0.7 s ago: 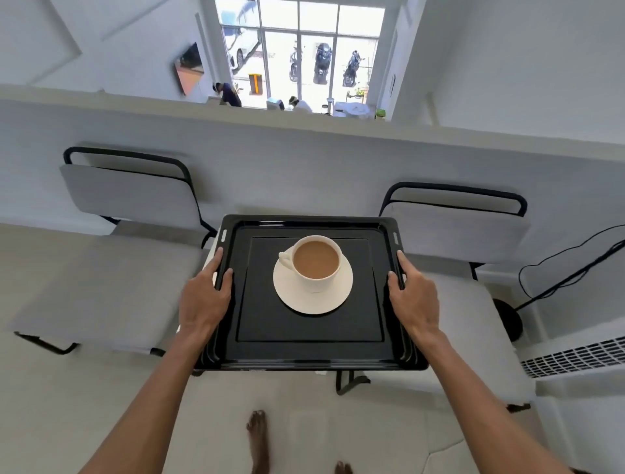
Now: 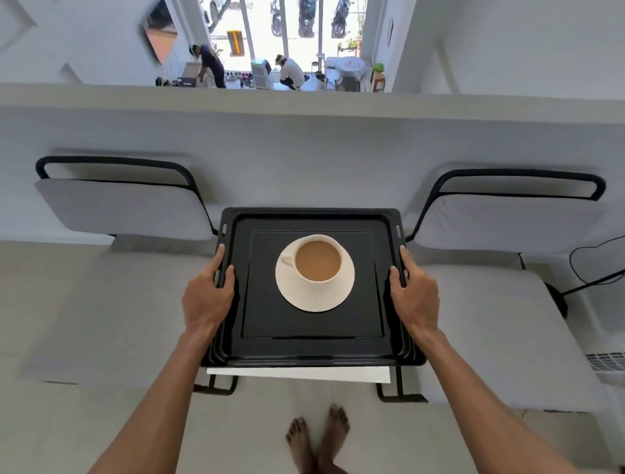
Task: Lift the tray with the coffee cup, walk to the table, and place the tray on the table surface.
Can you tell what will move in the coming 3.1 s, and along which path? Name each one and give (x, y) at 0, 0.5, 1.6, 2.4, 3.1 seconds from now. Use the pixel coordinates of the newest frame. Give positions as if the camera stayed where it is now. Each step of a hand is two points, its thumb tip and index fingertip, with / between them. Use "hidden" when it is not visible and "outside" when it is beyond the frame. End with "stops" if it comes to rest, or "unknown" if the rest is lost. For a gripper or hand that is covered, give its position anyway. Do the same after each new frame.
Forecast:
black tray with coffee cup and saucer: (312, 285) (309, 273) (300, 287) (304, 281) (306, 270)
left hand: (228, 265)/(219, 244) (239, 257)/(231, 240) (252, 275)/(247, 261) (260, 270)/(256, 258) (263, 259)/(259, 248)
right hand: (395, 267)/(406, 245) (378, 257)/(388, 239) (350, 280)/(356, 269) (352, 275)/(358, 267) (353, 262)/(358, 255)

